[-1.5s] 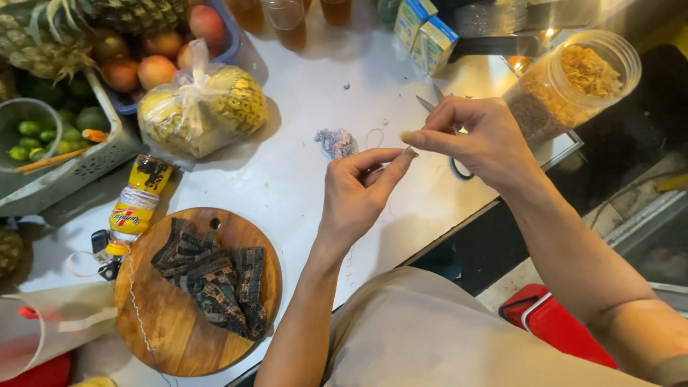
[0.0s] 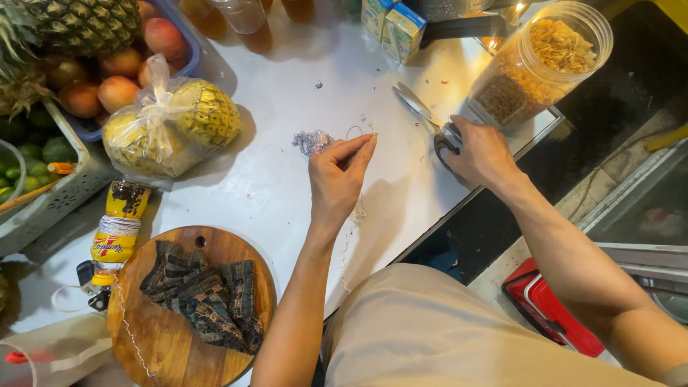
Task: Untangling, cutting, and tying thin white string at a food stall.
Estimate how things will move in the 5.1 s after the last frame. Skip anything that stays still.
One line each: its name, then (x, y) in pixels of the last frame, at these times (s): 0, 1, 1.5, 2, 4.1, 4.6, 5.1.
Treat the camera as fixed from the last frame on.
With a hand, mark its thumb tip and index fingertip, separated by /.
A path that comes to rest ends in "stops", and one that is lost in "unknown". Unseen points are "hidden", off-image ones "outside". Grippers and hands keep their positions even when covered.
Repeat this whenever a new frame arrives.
black-handled scissors: (436, 127) (433, 158) (439, 163) (437, 140) (401, 162) stops
long thin white string: (358, 210) (362, 216) (363, 215) (341, 198) (267, 225) (173, 195) (186, 226)
left hand: (373, 143)/(374, 137) (389, 141)/(395, 130) (392, 139)/(395, 128) (328, 114)/(329, 102) outside (117, 207)/(153, 211) (129, 279)/(151, 278)
right hand: (452, 157)/(453, 119) (429, 195)/(434, 167) (434, 190)/(433, 168) (444, 157)/(446, 141) (253, 133)/(256, 130) (242, 139)/(260, 171) (307, 89)/(315, 99)

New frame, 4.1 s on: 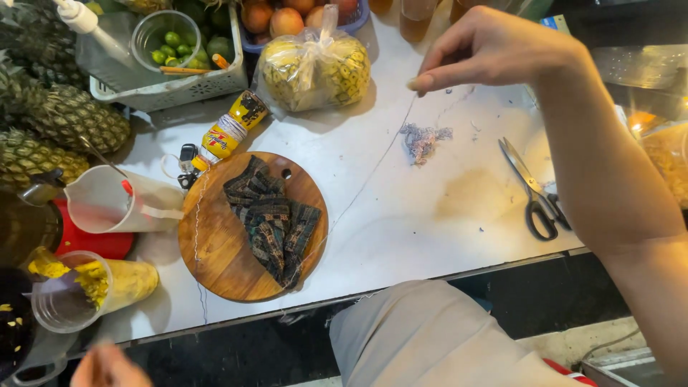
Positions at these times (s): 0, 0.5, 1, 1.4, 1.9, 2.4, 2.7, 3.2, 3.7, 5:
long thin white string: (371, 175) (335, 103) (309, 137) (339, 153) (306, 184) (323, 199) (325, 198) (328, 193) (336, 191) (343, 196)
left hand: (107, 347)/(102, 348) (301, 86)/(318, 106) (248, 151)/(259, 161) (284, 171)/(277, 177) (369, 163)/(365, 145) (423, 153)/(419, 150) (409, 141)/(416, 147) (428, 157)/(432, 155) (446, 150)/(448, 144) (435, 119)/(445, 117)
right hand: (428, 90)/(425, 90) (415, 89)/(402, 126) (476, 81)/(473, 94) (486, 99)/(493, 104) (402, 153)/(397, 136) (432, 133)/(432, 136) (451, 141)/(454, 142) (454, 136)/(452, 140) (458, 141)/(459, 142) (477, 107)/(474, 116)

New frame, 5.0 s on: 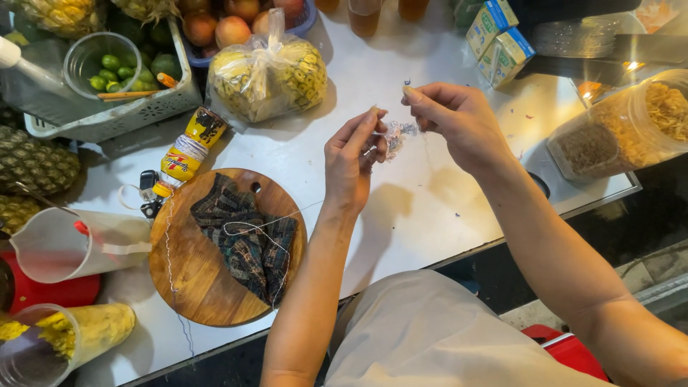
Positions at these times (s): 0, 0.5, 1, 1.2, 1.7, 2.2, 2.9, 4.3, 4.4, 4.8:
long thin white string: (301, 211) (322, 203) (319, 200) (322, 203) (320, 199) (322, 201) (324, 202) (312, 213) (311, 213) (411, 159)
left hand: (371, 116)/(380, 111) (384, 103)/(385, 95) (385, 104)/(384, 96) (391, 111)/(401, 105) (389, 113)/(400, 119) (411, 120)/(419, 128) (415, 130)/(424, 130) (421, 145)/(428, 146) (421, 147)/(427, 150) (400, 145)/(400, 151)
right hand: (407, 96)/(408, 105) (397, 98)/(395, 95) (400, 114)/(380, 90) (400, 113)/(390, 96) (412, 123)/(397, 107) (417, 106)/(417, 108) (423, 109)/(423, 116) (437, 116)/(434, 121) (439, 114)/(433, 120) (423, 157)/(411, 140)

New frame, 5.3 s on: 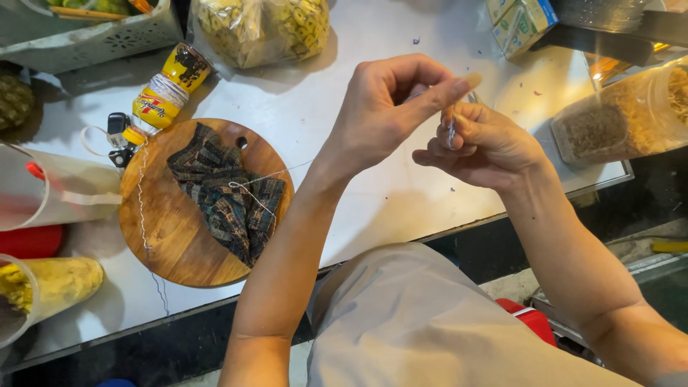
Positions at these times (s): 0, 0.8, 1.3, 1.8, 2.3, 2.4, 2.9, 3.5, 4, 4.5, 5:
long thin white string: (450, 129) (442, 129) (467, 116) (453, 145) (470, 118) (470, 119) (432, 135) (466, 118) (455, 123) (449, 122) (444, 94)
left hand: (460, 93)/(458, 100) (422, 82)/(439, 134) (465, 114)/(474, 75) (454, 101)/(471, 101) (459, 114)/(465, 112) (458, 115)/(462, 111) (448, 94)/(470, 52) (457, 115)/(455, 127) (454, 95)/(447, 106) (457, 73)/(442, 43) (446, 124)/(452, 110)
right hand: (464, 124)/(457, 124) (481, 94)/(468, 36) (492, 79)/(478, 13) (474, 91)/(474, 12) (474, 96)/(471, 17) (475, 97)/(466, 25) (488, 85)/(473, 28) (477, 115)/(460, 73) (475, 125)/(473, 124) (463, 121)/(461, 119) (475, 102)/(470, 94)

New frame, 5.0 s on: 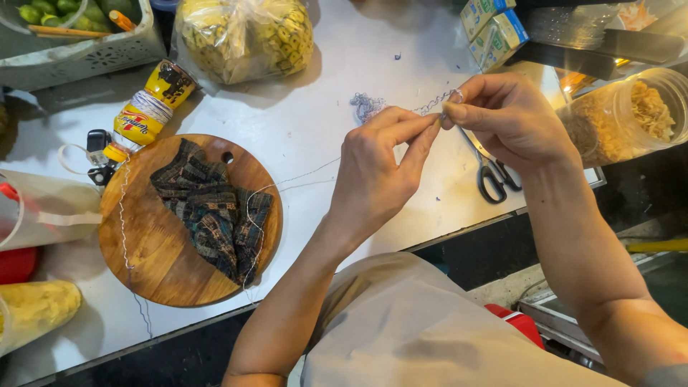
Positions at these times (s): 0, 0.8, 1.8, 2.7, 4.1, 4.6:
long thin white string: (430, 105) (438, 104) (430, 104) (434, 107) (438, 130) (427, 146)
left hand: (433, 134)/(439, 120) (427, 138)/(436, 112) (427, 133)/(432, 118) (415, 122)/(434, 121) (412, 129)/(422, 125) (403, 121)/(413, 121)
right hand: (458, 114)/(454, 106) (459, 109)/(456, 103) (453, 118)/(487, 8) (441, 117)/(554, 32) (461, 113)/(455, 106) (447, 108)/(441, 132)

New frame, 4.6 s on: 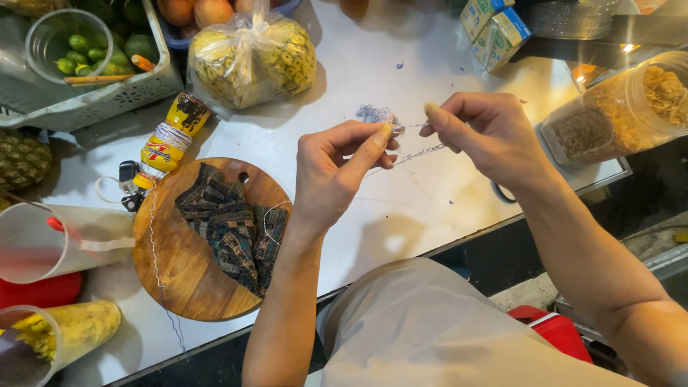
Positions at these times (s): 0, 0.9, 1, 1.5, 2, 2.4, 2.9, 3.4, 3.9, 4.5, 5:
long thin white string: (414, 154) (423, 116) (420, 116) (416, 147) (407, 178) (416, 133) (366, 118) (371, 157) (293, 155) (298, 176) (353, 161)
left hand: (384, 134)/(395, 132) (347, 129)/(358, 123) (326, 123)/(339, 117) (325, 96)/(336, 87) (340, 82)/(352, 89) (419, 171)/(412, 161) (310, 89)/(321, 99) (352, 134)/(357, 169) (175, 219)/(167, 269) (255, 160)/(255, 212) (342, 153)/(342, 112)
right hand: (429, 115)/(429, 137) (464, 109)/(465, 125) (470, 110)/(471, 127) (448, 122)/(435, 121) (390, 95)/(385, 113) (429, 38)/(414, 57) (400, 131)/(396, 135) (452, 53)/(440, 66) (482, 9)/(481, 15) (329, 202)/(296, 162) (376, 128)/(374, 149)

